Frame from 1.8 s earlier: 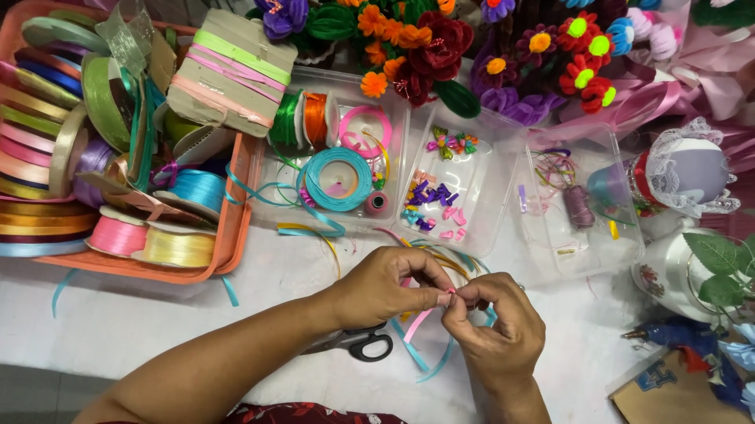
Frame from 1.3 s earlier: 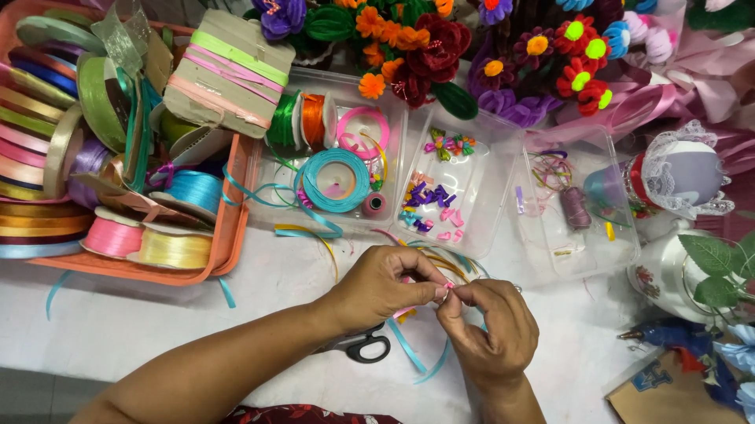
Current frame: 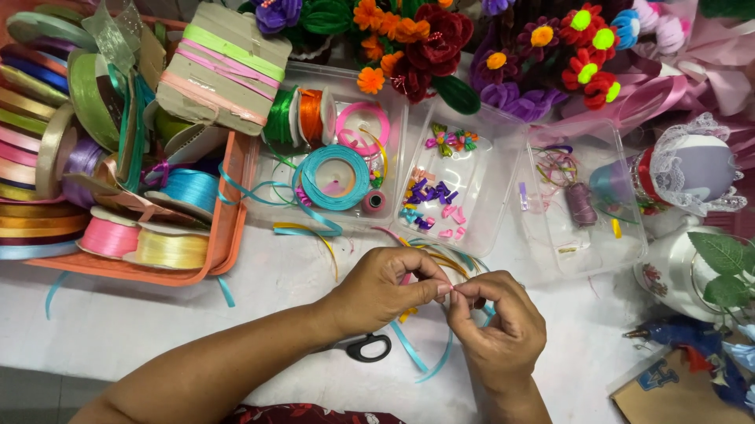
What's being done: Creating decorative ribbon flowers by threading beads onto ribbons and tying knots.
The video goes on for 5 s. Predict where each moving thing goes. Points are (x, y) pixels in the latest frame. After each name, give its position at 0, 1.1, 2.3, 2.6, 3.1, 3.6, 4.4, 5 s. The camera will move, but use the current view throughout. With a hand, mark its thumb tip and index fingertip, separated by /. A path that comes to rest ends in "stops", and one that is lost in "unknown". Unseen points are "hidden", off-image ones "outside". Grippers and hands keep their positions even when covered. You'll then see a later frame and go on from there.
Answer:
narrow pink ribbon folded into a flower: (448, 289) (449, 284) (445, 277) (432, 276) stops
sewing needle with thread: (455, 287) (454, 290) (453, 281) (454, 288) (444, 278) stops
left hand: (448, 288)/(448, 289) (448, 286)/(450, 283) (442, 275)/(445, 275) (437, 265)/(438, 269) (435, 263)/(435, 269) (436, 265)/(436, 270) (435, 264)/(437, 269) (439, 272)/(436, 274)
right hand: (456, 286)/(461, 293) (450, 291)/(457, 294) (468, 284)/(460, 281) (476, 294)/(502, 275) (451, 286)/(451, 275) (449, 285)/(450, 275) (448, 284)/(448, 272) (448, 285)/(449, 282)

